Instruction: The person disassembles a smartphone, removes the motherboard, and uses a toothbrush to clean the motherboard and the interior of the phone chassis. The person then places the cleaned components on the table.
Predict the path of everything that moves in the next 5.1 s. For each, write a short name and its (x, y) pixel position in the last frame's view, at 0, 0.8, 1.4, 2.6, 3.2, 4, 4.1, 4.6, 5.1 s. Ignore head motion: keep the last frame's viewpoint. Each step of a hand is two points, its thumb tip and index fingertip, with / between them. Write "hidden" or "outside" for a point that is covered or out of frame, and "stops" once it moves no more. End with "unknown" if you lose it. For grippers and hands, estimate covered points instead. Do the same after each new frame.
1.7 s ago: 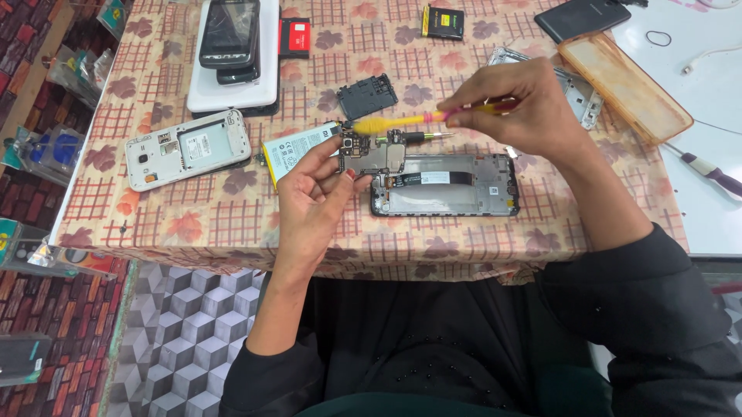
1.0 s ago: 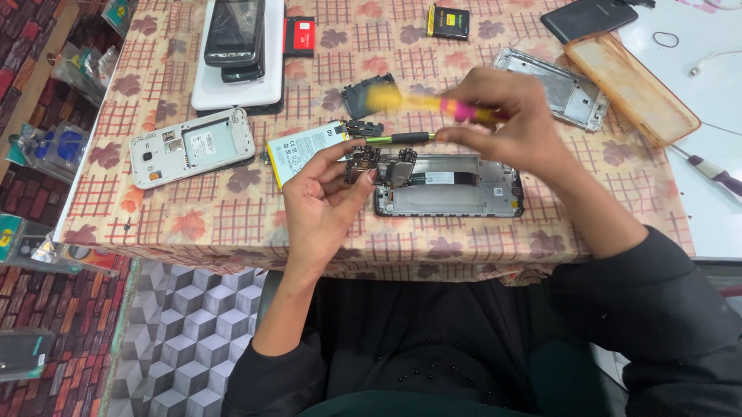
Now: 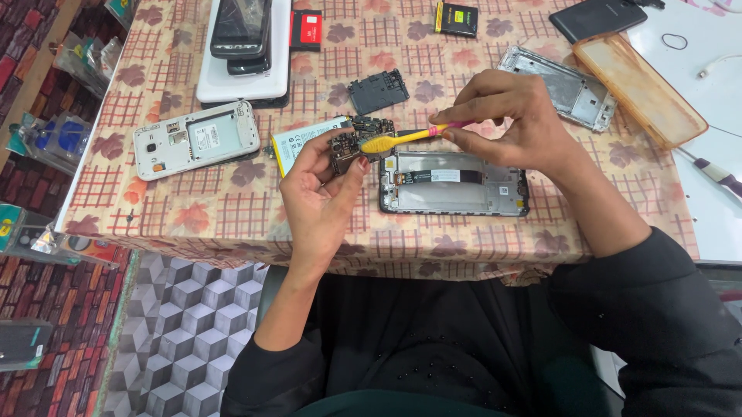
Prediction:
yellow and pink toothbrush: (436, 131) (434, 127) (434, 126) (443, 135) (441, 132) (451, 120) (451, 120) (447, 115) (448, 110)
right hand: (455, 135)/(442, 117) (447, 132)/(438, 114) (450, 131)/(441, 114) (463, 141)/(449, 125) (460, 135)/(448, 119) (467, 123)/(459, 111) (467, 125)/(459, 110) (463, 120)/(458, 107) (462, 118)/(456, 104)

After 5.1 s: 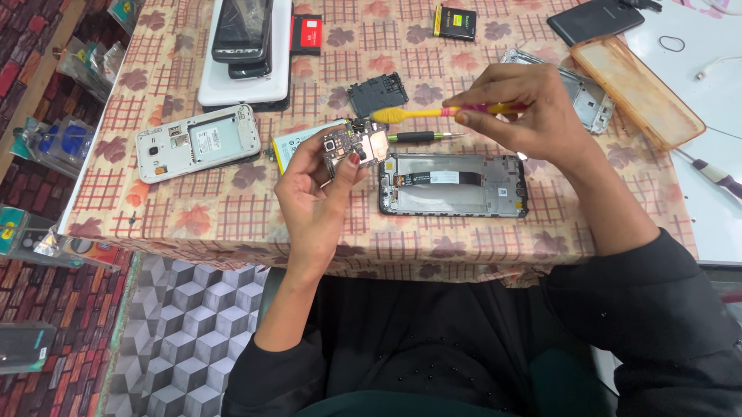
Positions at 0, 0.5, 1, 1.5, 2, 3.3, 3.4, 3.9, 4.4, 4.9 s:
yellow and pink toothbrush: (446, 111) (448, 132) (442, 119) (430, 128) (432, 124) (423, 151) (422, 148) (420, 156) (424, 144) (429, 134)
phone motherboard: (355, 145) (345, 138) (342, 136) (338, 131) (339, 135) (336, 152) (342, 158) (347, 167) (352, 171) (351, 173)
left hand: (354, 156)/(341, 129) (343, 153)/(328, 127) (344, 155)/(320, 126) (339, 153)/(323, 123) (346, 159)/(327, 134) (323, 158)/(357, 129) (329, 160)/(377, 135) (307, 143)/(384, 177) (320, 153)/(385, 175) (325, 157)/(383, 174)
right hand: (460, 119)/(454, 106) (461, 134)/(453, 123) (454, 124)/(448, 112) (444, 132)/(434, 114) (444, 127)/(436, 115) (440, 156)/(429, 140) (439, 149)/(430, 134) (435, 160)/(428, 144) (434, 148)/(430, 134) (441, 135)/(438, 123)

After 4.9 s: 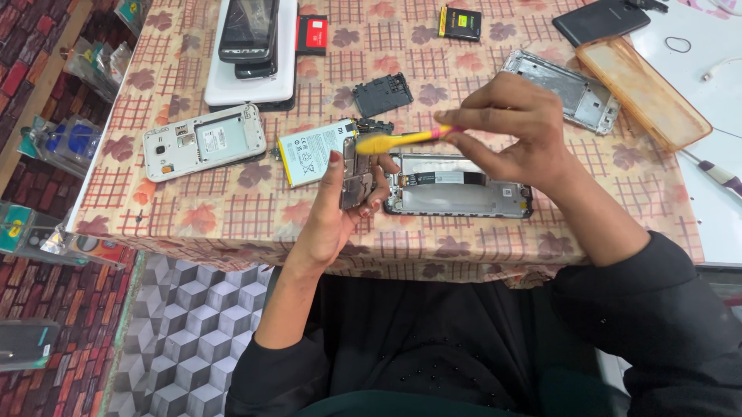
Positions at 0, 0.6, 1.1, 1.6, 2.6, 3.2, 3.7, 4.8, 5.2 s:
yellow and pink toothbrush: (436, 133) (435, 142) (436, 143) (441, 127) (440, 138) (435, 152) (433, 157) (430, 147) (429, 150)
phone motherboard: (357, 171) (365, 170) (368, 171) (369, 170) (366, 170) (369, 164) (367, 164) (352, 157) (337, 149)
left hand: (332, 156)/(389, 173) (338, 158)/(395, 171) (341, 158)/(398, 171) (346, 157)/(402, 174) (342, 156)/(396, 171) (343, 159)/(399, 164) (342, 157)/(395, 154) (324, 151)/(385, 148) (306, 146)/(369, 134)
right hand: (448, 135)/(445, 122) (448, 144)/(444, 127) (449, 146)/(447, 129) (450, 132)/(446, 111) (456, 141)/(450, 124) (450, 154)/(444, 135) (448, 159)/(442, 142) (447, 150)/(440, 131) (451, 153)/(441, 135)

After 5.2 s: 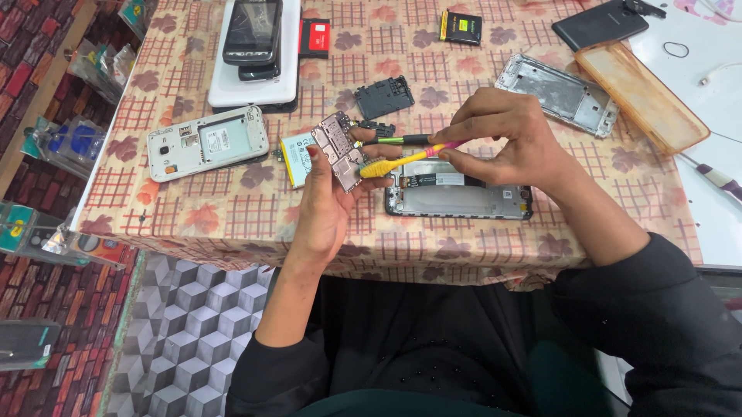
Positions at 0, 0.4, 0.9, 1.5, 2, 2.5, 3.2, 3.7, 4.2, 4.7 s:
yellow and pink toothbrush: (430, 152) (425, 165) (432, 147) (439, 147) (425, 224) (427, 227) (442, 229) (430, 230) (429, 231) (430, 223)
phone motherboard: (340, 151) (344, 150) (340, 152) (346, 154) (380, 172) (383, 176) stops
left hand: (309, 147)/(371, 136) (317, 151)/(375, 135) (313, 148)/(373, 136) (316, 148)/(378, 138) (352, 166)/(405, 156) (360, 169)/(408, 159) (359, 170)/(409, 159) (362, 172)/(410, 162) (365, 174)/(409, 169) (361, 174)/(407, 174)
right hand: (452, 155)/(442, 137) (444, 168)/(435, 154) (452, 151)/(443, 131) (436, 163)/(434, 131) (400, 192)/(405, 175) (399, 199)/(407, 180) (411, 187)/(409, 179) (410, 187)/(411, 180) (409, 191)/(409, 177) (409, 180)/(412, 167)

